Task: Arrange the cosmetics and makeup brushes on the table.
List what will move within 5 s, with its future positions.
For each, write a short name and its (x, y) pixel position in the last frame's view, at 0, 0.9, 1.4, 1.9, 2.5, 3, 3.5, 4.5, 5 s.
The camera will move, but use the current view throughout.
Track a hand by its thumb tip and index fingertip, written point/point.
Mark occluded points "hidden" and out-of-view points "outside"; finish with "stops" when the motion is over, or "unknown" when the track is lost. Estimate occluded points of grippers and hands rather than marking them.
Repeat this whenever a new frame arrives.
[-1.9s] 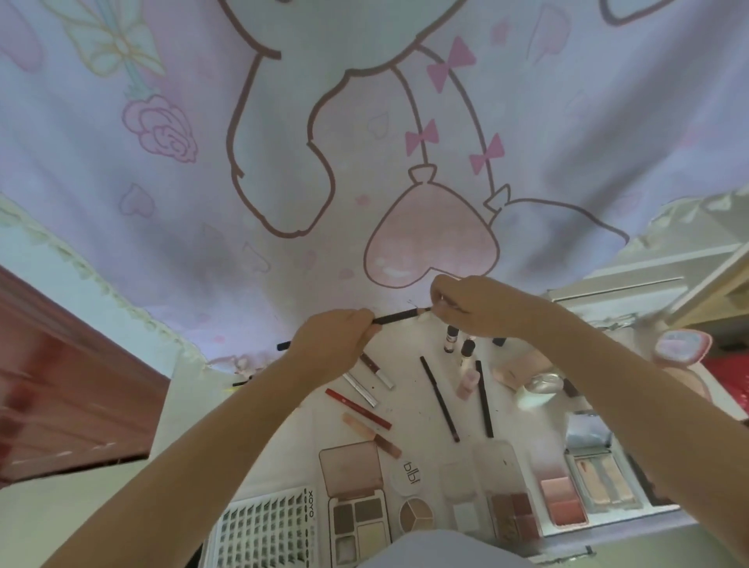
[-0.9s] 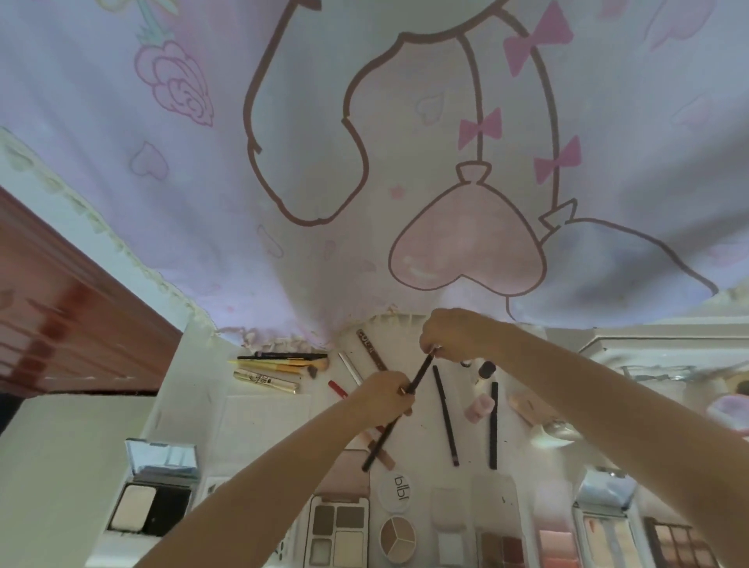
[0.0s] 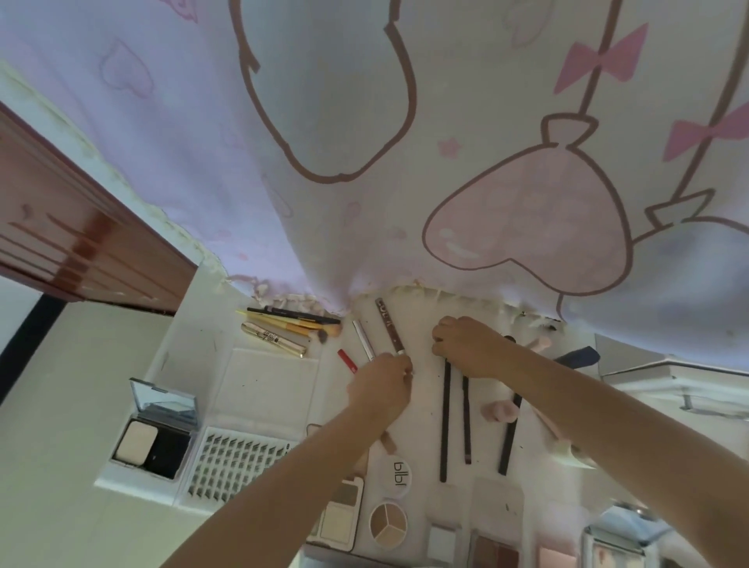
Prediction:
long black makeup pencil: (445, 416) (392, 445) (392, 445) (392, 445) (392, 445) (392, 445) (392, 445) (392, 445) (462, 406)
slim silver makeup pen: (364, 342) (371, 349) (327, 340) (260, 300) (218, 274) (181, 257) (185, 270) (368, 367) (427, 393)
left hand: (404, 363)/(406, 362) (305, 358)/(320, 331) (324, 347)/(304, 330) (263, 295)/(283, 278) (229, 287)/(207, 268) (217, 273)/(200, 254) (213, 285)/(217, 266) (385, 362)/(350, 375) (436, 394)/(419, 405)
right hand: (453, 344)/(435, 347) (383, 346)/(383, 350) (399, 307)/(372, 320) (324, 264)/(306, 325) (276, 243)/(272, 293) (255, 248)/(209, 268) (249, 284)/(207, 226) (445, 403)/(438, 384) (460, 426)/(457, 417)

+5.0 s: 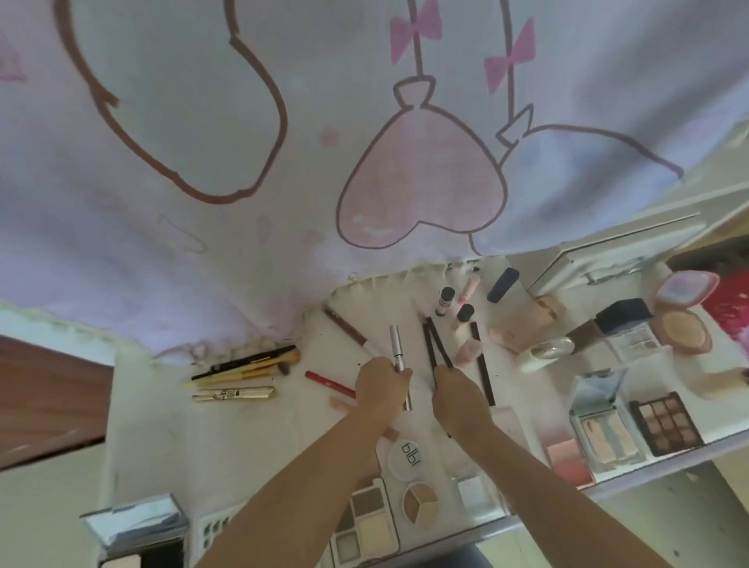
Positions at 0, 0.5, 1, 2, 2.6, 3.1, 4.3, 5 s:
slim silver makeup pen: (400, 365) (432, 364) stops
brown makeup pen with silver cap: (353, 334) (353, 334) (354, 335) (342, 253) (339, 209) (335, 185) (256, 95) (270, 142)
left hand: (408, 366)/(398, 384) (409, 365)/(405, 389) (325, 363)/(323, 370) (328, 254)/(312, 264) (325, 212)/(314, 200) (306, 196)/(298, 184) (219, 90)/(229, 80) (240, 143)/(241, 143)
right hand: (441, 384)/(435, 378) (441, 384)/(440, 385) (378, 363)/(379, 347) (381, 198)/(376, 226) (387, 149)/(417, 198) (389, 145)/(388, 209) (320, 65)/(299, 24) (331, 148)/(304, 93)

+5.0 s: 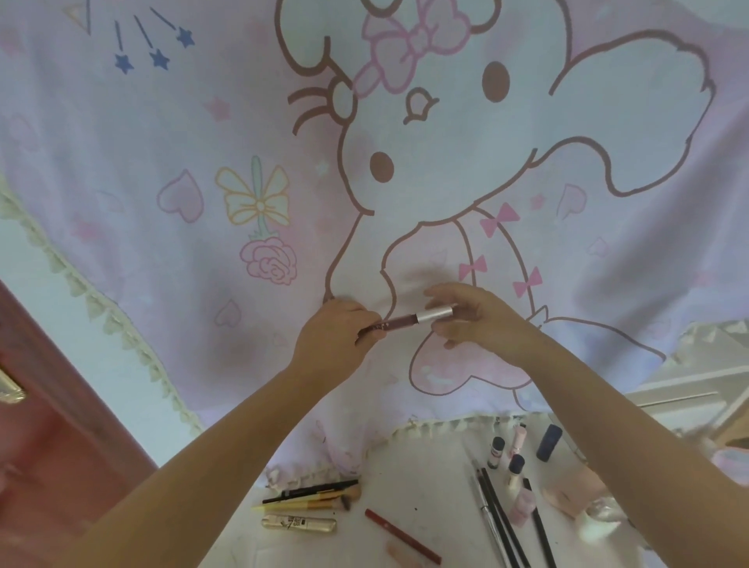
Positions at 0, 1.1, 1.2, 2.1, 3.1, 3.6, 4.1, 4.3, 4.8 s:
brown makeup pen with silver cap: (401, 322) (470, 510) (478, 515) (478, 525) stops
red eyeliner pen: (404, 536) (404, 536) (404, 536) (395, 524) (344, 321) (408, 338) (409, 370) (416, 432) (450, 530)
red eyeliner cap: hidden hidden hidden hidden (574, 287) (468, 319) (451, 357) hidden hidden
left hand: (383, 321)/(379, 320) (470, 522)/(461, 541) (476, 529)/(471, 546) (372, 523)/(374, 500) (334, 319)/(328, 310) (402, 336)/(396, 334) (404, 365)/(397, 368) (408, 432)/(402, 440) (451, 546)/(443, 550)
right hand: (430, 326)/(421, 302) outside/(500, 562) outside/(497, 556) (432, 534)/(429, 531) (583, 277)/(571, 280) (473, 312)/(469, 320) (454, 352)/(446, 357) (456, 412)/(438, 412) (460, 487)/(439, 489)

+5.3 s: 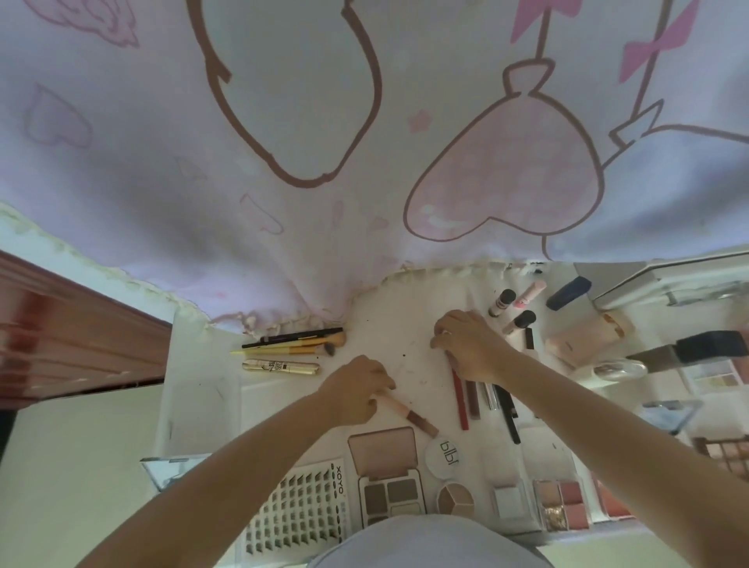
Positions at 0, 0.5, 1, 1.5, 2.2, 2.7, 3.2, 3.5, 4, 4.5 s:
peach tube with brown cap: (405, 411) (405, 378) (403, 296) (399, 196) (395, 219) (410, 296) (432, 375) (438, 379) (443, 378) (450, 396)
left hand: (376, 392)/(395, 376) (381, 364)/(382, 362) (396, 273)/(377, 305) (385, 188)/(378, 201) (376, 191)/(367, 209) (392, 273)/(378, 300) (433, 373)/(427, 398) (437, 388)/(427, 392) (429, 387)/(422, 391) (266, 382)/(266, 360)
right hand: (444, 348)/(423, 338) (423, 376)/(420, 376) (464, 226)/(435, 244) (464, 151)/(448, 171) (459, 160)/(432, 194) (458, 235)/(449, 265) (445, 314)/(428, 300) (455, 329)/(439, 311) (458, 335)/(450, 333) (377, 344)/(374, 334)

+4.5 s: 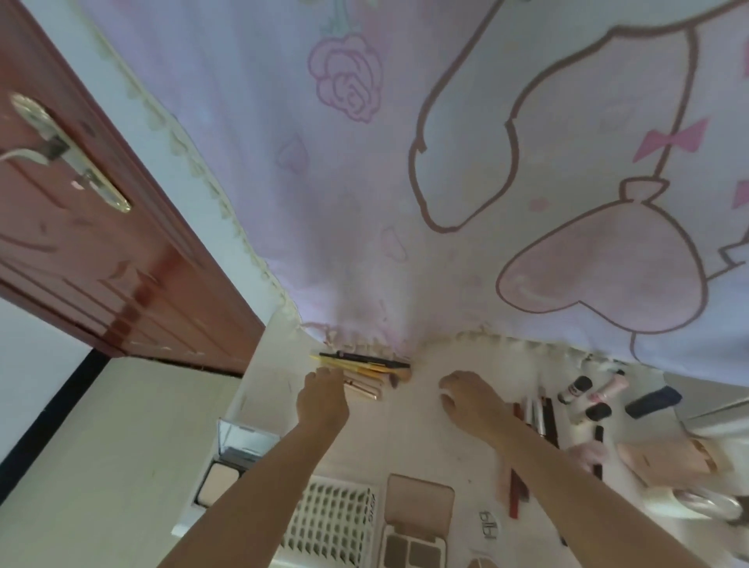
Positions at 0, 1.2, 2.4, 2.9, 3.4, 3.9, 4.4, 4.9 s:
gold mascara tube: (352, 385) (374, 276) (458, 235) (468, 262) (480, 277) (478, 294) (459, 352) (473, 433)
left hand: (335, 389)/(339, 371) (378, 276)/(355, 286) (441, 236)/(420, 242) (455, 267)/(430, 265) (465, 286)/(441, 284) (465, 308)/(436, 303) (457, 355)/(443, 372) (483, 436)/(467, 440)
right hand: (441, 388)/(438, 380) (407, 231)/(398, 235) (512, 235)/(505, 235) (531, 261)/(522, 268) (523, 299)/(519, 270) (512, 308)/(511, 274) (524, 373)/(520, 347) (503, 458)/(533, 427)

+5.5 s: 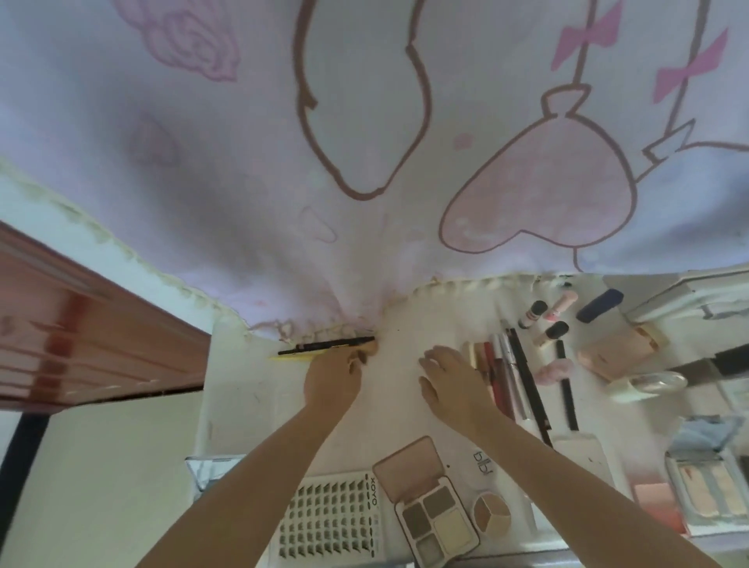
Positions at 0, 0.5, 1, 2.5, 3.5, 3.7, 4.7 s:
slim black eyeliner pen: (335, 343) (318, 342) (317, 335) (381, 343) stops
black eyeliner cap: hidden hidden hidden (496, 316) (475, 320) (482, 317) (471, 324)
left hand: (350, 357)/(356, 352) (283, 381)/(281, 368) (283, 358)/(278, 349) (347, 336)/(348, 360) (350, 339)/(347, 363) (344, 336)/(341, 360) (344, 342)/(337, 365)
right hand: (426, 400)/(428, 379) (355, 342)/(347, 333) (351, 334)/(349, 341) (507, 315)/(492, 323) (485, 320)/(469, 327) (491, 319)/(475, 325) (476, 325)/(458, 330)

